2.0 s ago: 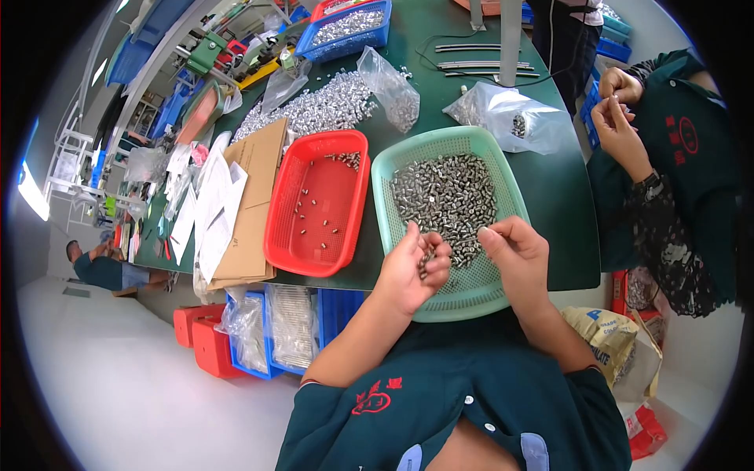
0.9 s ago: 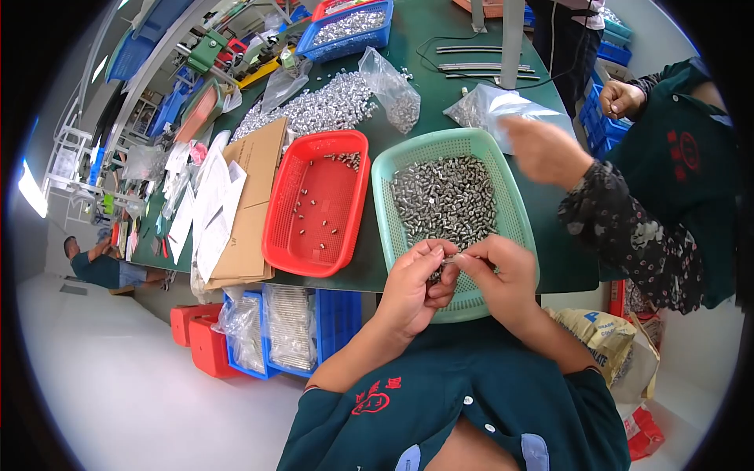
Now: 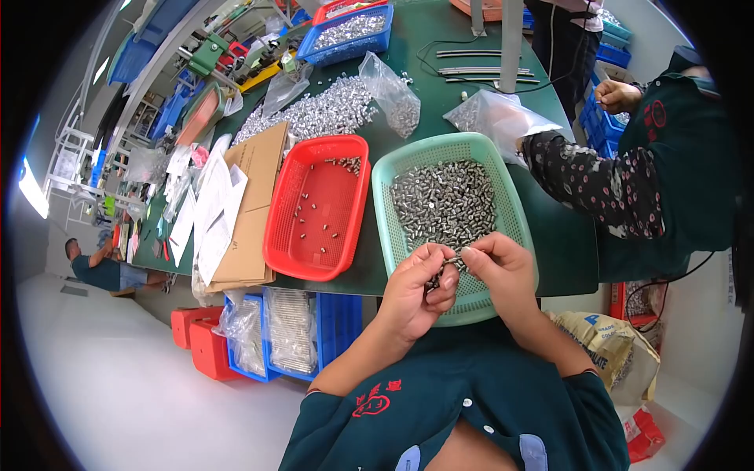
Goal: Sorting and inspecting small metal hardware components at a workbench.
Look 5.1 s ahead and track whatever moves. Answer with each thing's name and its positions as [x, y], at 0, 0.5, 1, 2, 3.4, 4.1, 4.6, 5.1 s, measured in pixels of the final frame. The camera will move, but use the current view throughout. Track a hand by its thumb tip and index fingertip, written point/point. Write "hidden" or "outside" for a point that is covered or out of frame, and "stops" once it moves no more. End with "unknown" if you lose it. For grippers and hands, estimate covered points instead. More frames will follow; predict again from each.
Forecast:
left hand: [436, 251]/[446, 254] [439, 249]/[450, 254] [419, 244]/[440, 245] [436, 252]/[461, 246] [426, 240]/[448, 264] [438, 247]/[446, 258] [425, 246]/[429, 246] [428, 252]/[434, 251]
right hand: [466, 253]/[468, 257] [460, 253]/[462, 262] [475, 237]/[490, 249] [456, 256]/[455, 260] [459, 250]/[462, 260] [467, 254]/[476, 256] [466, 242]/[470, 245] [462, 255]/[468, 255]

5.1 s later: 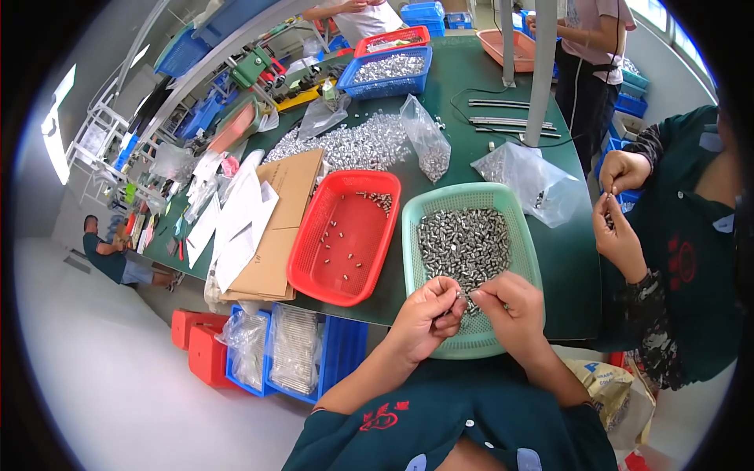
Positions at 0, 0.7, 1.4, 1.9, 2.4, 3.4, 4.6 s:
left hand: [450, 289]/[456, 289] [452, 289]/[454, 289] [460, 295]/[459, 294] [466, 292]/[469, 294] [466, 292]/[468, 310] [454, 288]/[464, 289] [458, 286]/[467, 299]
right hand: [481, 294]/[487, 295] [482, 296]/[489, 297] [480, 299]/[488, 298] [485, 294]/[486, 299] [502, 283]/[502, 292] [495, 291]/[496, 294] [495, 290]/[500, 293]

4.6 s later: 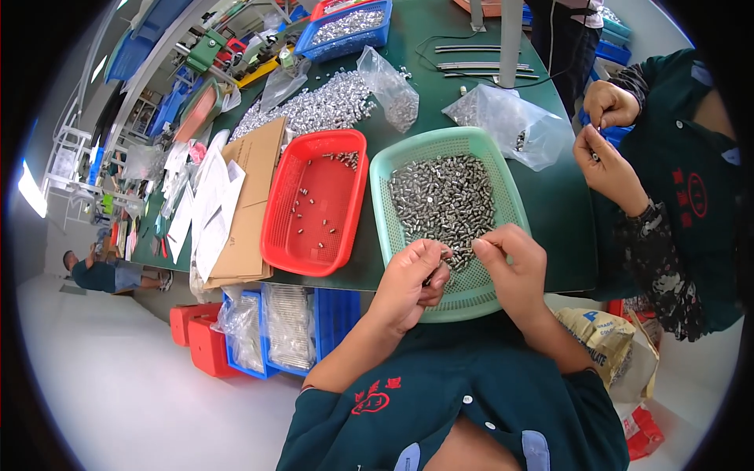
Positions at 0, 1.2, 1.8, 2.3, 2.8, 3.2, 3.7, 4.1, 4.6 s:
handful of small metal parts: [429, 280] [418, 269] [426, 276] [426, 266] [432, 274] [430, 277] [431, 276] [433, 261] [435, 270]
left hand: [436, 242]/[448, 256] [419, 236]/[441, 244] [430, 238]/[458, 245] [420, 228]/[450, 234] [412, 226]/[469, 254] [427, 239]/[464, 250] [428, 229]/[458, 234] [428, 243]/[438, 239] [433, 245]/[445, 250]
right hand: [478, 244]/[483, 247] [474, 245]/[486, 253] [452, 261]/[463, 260] [470, 242]/[478, 250] [455, 252]/[458, 255] [456, 259]/[460, 257] [460, 249]/[460, 265] [476, 236]/[497, 250] [462, 257]/[470, 262]

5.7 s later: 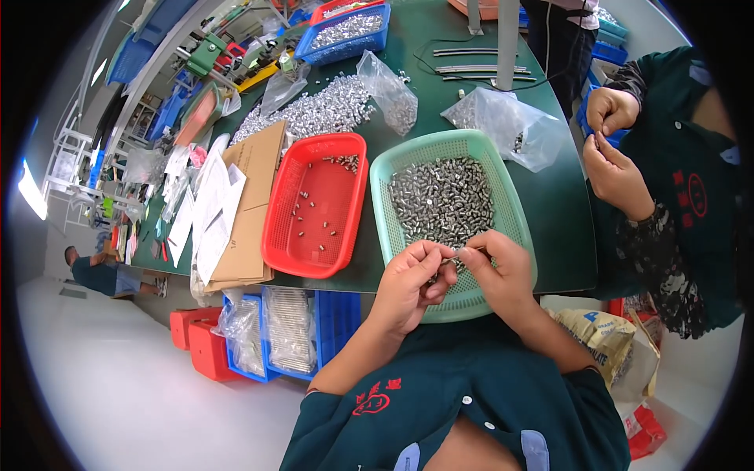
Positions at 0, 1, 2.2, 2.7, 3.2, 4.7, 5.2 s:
left hand: [439, 253]/[447, 255] [438, 245]/[449, 250] [442, 252]/[452, 256] [429, 241]/[444, 246] [435, 249]/[445, 251] [434, 251]/[448, 245] [437, 256]/[442, 255]
right hand: [465, 250]/[470, 253] [481, 240]/[483, 250] [462, 252]/[472, 257] [464, 248]/[471, 261] [470, 245]/[478, 256] [470, 247]/[478, 249] [466, 251]/[473, 253]

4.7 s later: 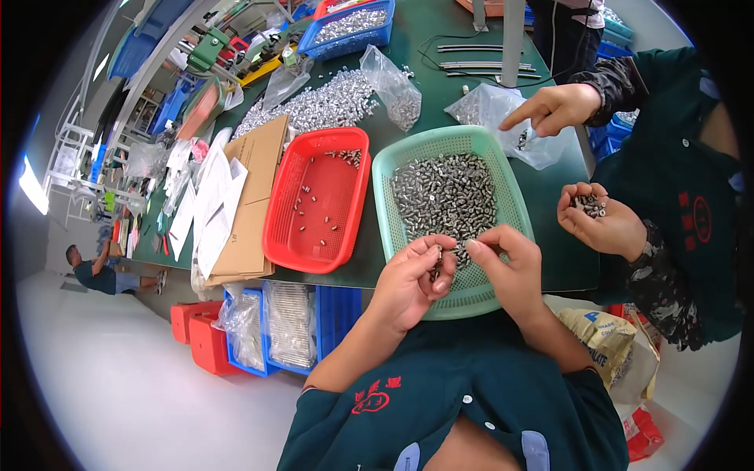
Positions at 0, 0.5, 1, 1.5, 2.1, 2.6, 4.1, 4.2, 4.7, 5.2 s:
left hand: [436, 248]/[449, 242] [439, 253]/[444, 252] [441, 254]/[444, 254] [445, 255]/[451, 258] [437, 243]/[447, 237] [440, 247]/[456, 241] [434, 242]/[443, 247] [437, 246]/[444, 250] [441, 250]/[443, 253] [427, 244]/[434, 239]

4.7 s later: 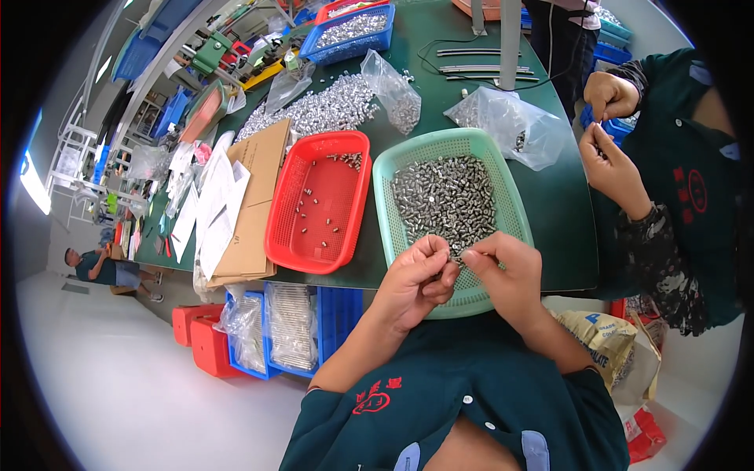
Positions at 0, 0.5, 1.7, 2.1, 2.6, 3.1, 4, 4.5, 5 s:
handful of small metal parts: [437, 276] [429, 266] [443, 262] [447, 265] [450, 254] [449, 259] [456, 257] [461, 258] [314, 200]
left hand: [441, 249]/[443, 252] [428, 244]/[434, 239] [437, 254]/[446, 242] [442, 256]/[451, 248] [451, 257]/[458, 245] [448, 254]/[456, 246] [446, 256]/[453, 250] [452, 257]/[459, 256] [322, 201]/[328, 197]
right hand: [469, 252]/[475, 255] [483, 236]/[493, 244] [463, 260]/[469, 258] [464, 261]/[468, 258] [471, 248]/[477, 249] [478, 241]/[483, 244] [473, 247]/[480, 249] stops

